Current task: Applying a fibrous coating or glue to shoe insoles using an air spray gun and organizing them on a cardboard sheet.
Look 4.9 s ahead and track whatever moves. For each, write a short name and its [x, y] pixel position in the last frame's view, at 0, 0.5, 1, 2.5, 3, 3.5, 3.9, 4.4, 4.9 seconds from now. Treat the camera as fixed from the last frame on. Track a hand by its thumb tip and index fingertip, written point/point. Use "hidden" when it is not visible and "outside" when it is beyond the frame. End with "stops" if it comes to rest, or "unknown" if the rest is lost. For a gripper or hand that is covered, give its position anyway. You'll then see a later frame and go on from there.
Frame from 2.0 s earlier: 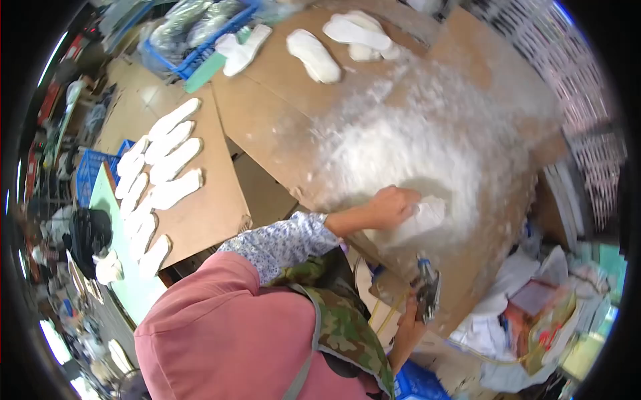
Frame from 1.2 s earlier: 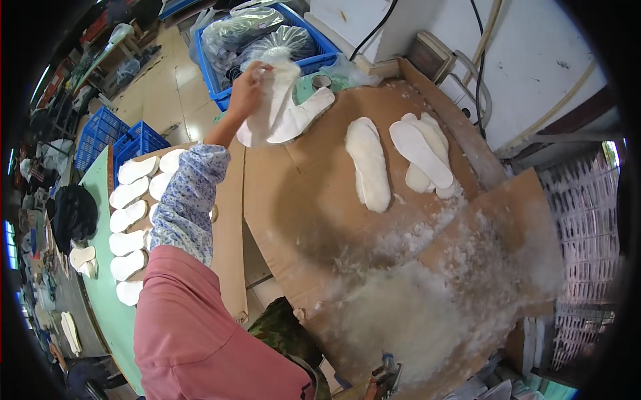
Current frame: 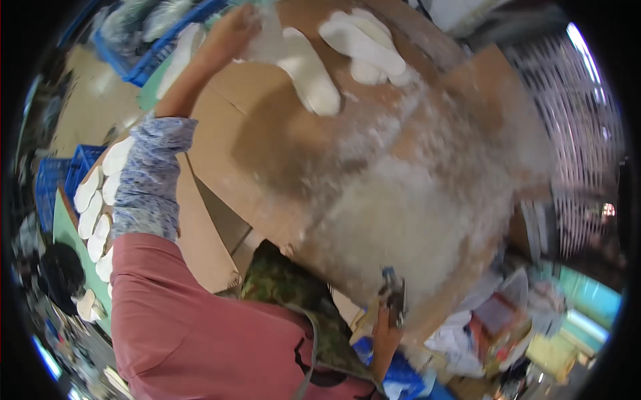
metal air spray gun: [394, 295] [395, 340] [378, 324] [375, 321] [394, 326] [408, 330] [413, 328] [414, 326] [428, 330]
white fleece insole: [262, 35] [414, 280] [380, 267] [381, 267] [379, 266] [378, 264] [379, 265] [383, 270] [349, 261]
left hand: [263, 22]/[256, 13] [394, 263]/[404, 253] [331, 249]/[335, 237] [336, 252]/[342, 242] [334, 253]/[340, 244] [333, 252]/[339, 242] [335, 253]/[341, 246] [342, 261]/[348, 255] [327, 272]/[335, 256]
right hand: [381, 311]/[382, 305] [384, 351]/[386, 344] [370, 339]/[380, 329] [367, 335]/[375, 328] [385, 337]/[391, 331] [398, 338]/[404, 334] [403, 337]/[409, 333] [405, 334]/[410, 331] [412, 338]/[407, 334]

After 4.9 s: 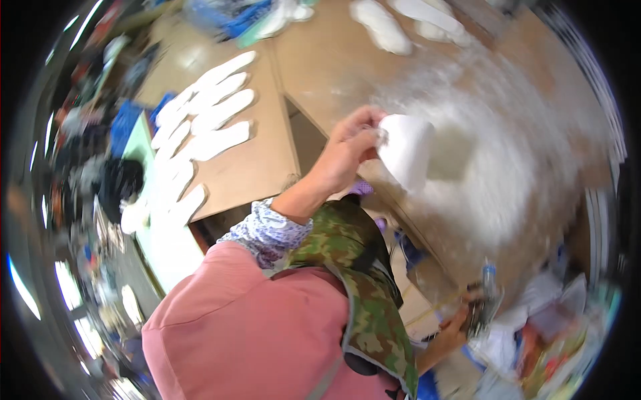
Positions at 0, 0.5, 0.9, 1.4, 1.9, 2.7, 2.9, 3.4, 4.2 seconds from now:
metal air spray gun: [485, 303] [461, 240] [447, 229] [449, 238] [446, 250] [448, 291] [442, 293] [429, 265] [426, 263]
white fleece insole: [406, 150] [247, 170] [235, 180] [222, 179] stops
white fleece insole: [381, 26] [381, 26] [381, 26] [381, 26] [377, 41] [510, 179] [455, 218] [446, 218] [446, 217]
left hand: [379, 136]/[389, 122] [206, 181]/[205, 175] [190, 185]/[193, 183] [272, 79]/[276, 71] [357, 16]/[357, 12] [452, 156]/[472, 162] [412, 179]/[425, 184] [402, 175]/[405, 167] [401, 179]/[412, 169]
right hand: [465, 308]/[460, 307] [444, 252]/[442, 249] [433, 245]/[433, 241] [439, 252]/[440, 243] [439, 252]/[442, 247] [431, 302]/[438, 296] [424, 305]/[437, 296] [416, 281]/[437, 268] [412, 276]/[428, 271]

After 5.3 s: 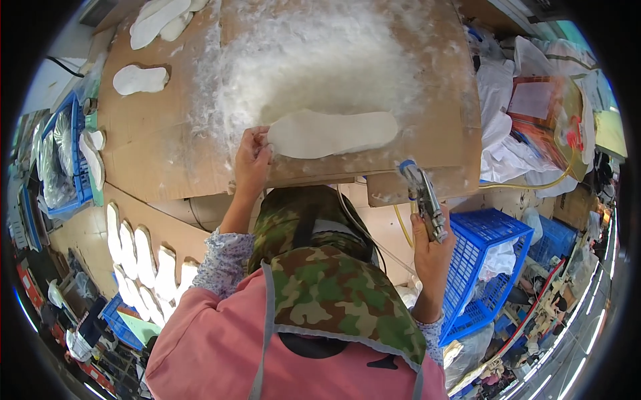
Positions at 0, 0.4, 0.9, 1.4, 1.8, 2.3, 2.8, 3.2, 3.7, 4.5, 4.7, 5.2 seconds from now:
metal air spray gun: [424, 199] [428, 197] [374, 204] [388, 200] [439, 187] [340, 204] [282, 254] [292, 233] [317, 207] [453, 172] [459, 128] hidden
brown cardboard sheet: [160, 250] [160, 250] [160, 250] [160, 250] [160, 250] [160, 250] [160, 250] [174, 254] [174, 262] [175, 242] [172, 254] [178, 269]
white fleece insole: [187, 278] [187, 278] [187, 278] [187, 278] [187, 278] [187, 278] [187, 278] [199, 277] [205, 290] [194, 281] [197, 290] [194, 294]
white fleece insole: [333, 134] [332, 134] [329, 133] [327, 132] [242, 193] [213, 295] [210, 295] [224, 280] [228, 290] [217, 284] [222, 292] [215, 307]
white fleece insole: [113, 232] [113, 232] [113, 232] [113, 232] [113, 232] [113, 232] [113, 232] [114, 230] [120, 240] [123, 211] [114, 227] [113, 257]
white fleece insole: [128, 249] [128, 249] [128, 249] [128, 249] [128, 249] [128, 249] [128, 249] [130, 246] [136, 256] [135, 232] [129, 247] [129, 272]
white fleece insole: [145, 256] [145, 256] [145, 256] [145, 256] [145, 256] [145, 256] [145, 256] [149, 251] [155, 262] [151, 242] [148, 254] [145, 274]
white fleece insole: [165, 272] [165, 272] [165, 272] [165, 272] [165, 272] [165, 272] [165, 272] [173, 266] [179, 278] [171, 262] [171, 274] [168, 288]
white fleece insole: [123, 285] [123, 285] [123, 285] [123, 285] [123, 285] [123, 285] [123, 285] [124, 285] [131, 295] [123, 267] [119, 283] [132, 311]
white fleece insole: [137, 298] [137, 298] [137, 298] [137, 298] [137, 298] [137, 298] [137, 298] [139, 299] [147, 308] [135, 283] [133, 299] [147, 322]
white fleece insole: [151, 305] [151, 305] [151, 305] [151, 305] [151, 305] [151, 305] [151, 305] [156, 307] [163, 315] [149, 295] [149, 309] [163, 328]
white fleece insole: [164, 309] [164, 309] [164, 309] [164, 309] [164, 309] [164, 309] [164, 309] [175, 316] [182, 324] [166, 306] [167, 318] [181, 335]
white fleece insole: [186, 325] [186, 325] [186, 325] [186, 325] [186, 325] [186, 325] [186, 325] [193, 326] [201, 334] [184, 319] [185, 331] [199, 345]
white fleece insole: [207, 331] [207, 331] [207, 331] [207, 331] [207, 331] [207, 331] [207, 331] [217, 329] [223, 338] [204, 329] [208, 338] [222, 347]
left hand: [269, 147]/[268, 131] [269, 148]/[270, 131] [270, 149]/[269, 130] [273, 143]/[273, 126] [227, 203]/[216, 182] [221, 311]/[211, 307] [225, 315]/[219, 316] [235, 313]/[235, 309] [232, 319]/[227, 312] [213, 309]/[209, 300] [222, 322]/[218, 312] [234, 322]/[228, 318]
right hand: [416, 216]/[425, 206] [421, 217]/[428, 207] [373, 226]/[381, 210] [387, 224]/[394, 207] [420, 211]/[424, 190] [341, 227]/[341, 209] [290, 272]/[290, 256] [307, 257]/[303, 243] [326, 234]/[323, 216] [442, 182]/[441, 179] [462, 137]/[449, 134] [149, 174]/[158, 183]

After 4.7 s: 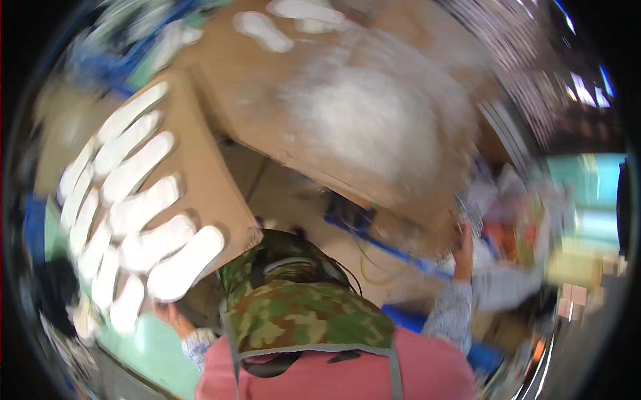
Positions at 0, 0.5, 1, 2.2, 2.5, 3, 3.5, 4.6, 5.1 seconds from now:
brown cardboard sheet: [155, 190] [165, 202] [140, 207] [199, 293] [170, 285] [174, 276] [190, 241] [167, 282] [180, 265]
white fleece insole: [157, 243] [171, 240] [168, 226] [194, 255] [182, 242] [196, 240] [224, 208] [155, 274] [161, 263]
white fleece insole: [186, 263] [211, 249] [208, 229] [210, 220] [204, 216] [217, 222] [243, 205] [164, 270] [175, 250]
white fleece insole: [132, 111] [116, 127] [86, 139] [119, 332] [100, 320] [102, 302] [93, 224] [75, 255] [79, 252]
white fleece insole: [126, 142] [118, 155] [95, 163] [140, 330] [122, 320] [125, 305] [113, 240] [83, 273] [90, 264]
white fleece insole: [138, 166] [137, 172] [117, 170] [143, 299] [126, 281] [135, 263] [153, 201] [116, 259] [119, 243]
white fleece insole: [144, 205] [150, 208] [140, 201] [165, 279] [150, 263] [164, 251] [189, 203] [137, 266] [140, 253]
white fleece insole: [77, 167] [71, 202] [60, 231] outside outside [168, 385] [114, 338] [76, 336] [84, 332]
white fleece insole: [76, 196] [78, 228] [73, 255] outside [206, 396] [197, 384] [142, 353] [94, 355] [101, 349]
white fleece insole: [83, 221] [92, 250] [91, 272] [243, 384] [227, 378] [221, 371] [174, 354] [111, 364] [119, 357]
white fleece insole: [95, 248] [106, 279] [113, 297] [250, 352] [228, 336] [232, 329] [217, 316] [144, 352] [154, 341]
white fleece insole: [105, 277] [124, 301] [136, 311] [280, 330] [263, 319] [262, 319] [247, 322] [154, 358] [164, 346]
white fleece insole: [127, 303] [154, 320] [171, 319] [297, 288] [278, 277] [281, 285] [283, 295] [178, 351] [187, 336]
left hand: [155, 296]/[155, 284] [188, 300]/[184, 292] [201, 282]/[198, 281] [264, 249]/[257, 252] [262, 249]/[258, 256] [268, 263]/[265, 267] [274, 269]/[275, 266] [215, 295]/[203, 299] [235, 275]/[225, 276]
right hand: [468, 224]/[458, 221] [238, 97]/[228, 113] [167, 138]/[165, 155] [128, 198]/[141, 213] [129, 195]/[140, 209] [148, 189]/[155, 200] [194, 142]/[192, 154] [160, 186]/[159, 195] [185, 155]/[181, 168]

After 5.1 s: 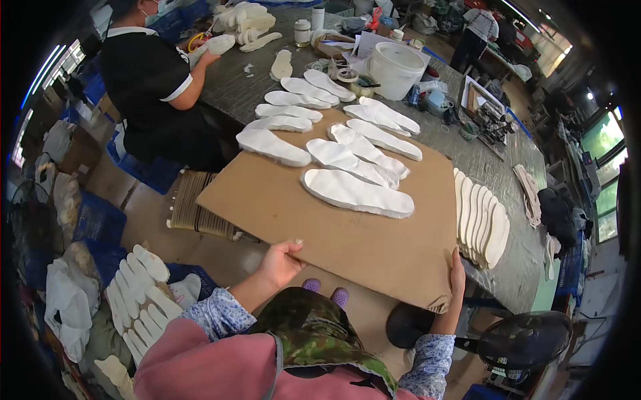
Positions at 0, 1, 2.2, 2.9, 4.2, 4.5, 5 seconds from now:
brown cardboard sheet: [340, 205] [334, 184] [427, 276] [464, 280] [549, 191] [554, 181] [602, 248]
white fleece insole: [351, 163] [368, 147] [442, 277] [441, 260] [563, 162] [570, 145] hidden
white fleece insole: [358, 193] [381, 187] [430, 331] [432, 316] [562, 169] [572, 153] hidden
white fleece insole: [390, 114] [404, 114] [404, 114] [404, 114] hidden hidden hidden
white fleece insole: [377, 120] [390, 121] [390, 121] [390, 121] hidden hidden hidden
white fleece insole: [385, 139] [411, 132] [496, 241] [497, 215] [564, 180] stops
white fleece insole: [369, 151] [369, 105] [473, 249] [476, 231] [573, 151] [585, 130] [598, 164]
white fleece insole: [329, 85] [341, 94] [341, 94] [341, 94] [341, 94] hidden hidden
white fleece insole: [309, 91] [320, 99] [320, 99] [320, 99] [320, 99] hidden hidden
white fleece insole: [288, 112] [286, 99] [300, 106] [300, 106] [300, 106] hidden hidden
white fleece insole: [279, 124] [269, 102] [289, 115] [289, 115] hidden hidden hidden
white fleece insole: [273, 147] [277, 141] [374, 143] [376, 144] [376, 144] [376, 144] hidden
left hand: [297, 241]/[302, 231] [230, 125]/[248, 128] [357, 131]/[360, 117] [458, 180]/[455, 184] [481, 112]/[484, 118] [468, 89]/[473, 99] [439, 10]/[461, 32]
right hand: [453, 248]/[440, 244] [526, 281]/[516, 274] outside outside [584, 311]/[584, 295] [595, 324]/[594, 308] unknown

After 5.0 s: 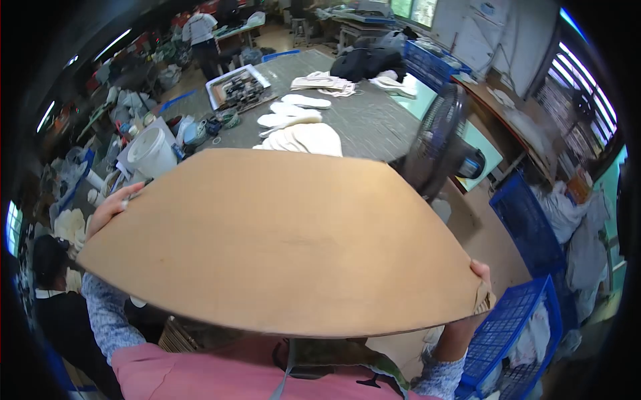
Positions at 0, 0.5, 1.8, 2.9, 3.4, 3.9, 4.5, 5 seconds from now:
brown cardboard sheet: [290, 240] [372, 108] [488, 136] [449, 109] [451, 108] [442, 93] stops
white fleece insole: hidden hidden [504, 80] [504, 80] [504, 80] [504, 80] [510, 84] [524, 65]
left hand: [125, 209]/[142, 185] [405, 85]/[398, 42] [471, 128]/[472, 129] [467, 127]/[466, 127] [467, 123]/[465, 123] [492, 84]/[492, 82] [499, 77]/[499, 79] [516, 58]/[516, 57]
right hand: [480, 272]/[459, 247] [558, 217]/[551, 186] [556, 156]/[551, 152] [492, 114]/[491, 114] [496, 112]/[493, 113] [525, 111]/[522, 111] [539, 119]/[539, 120] [562, 161]/[566, 164]

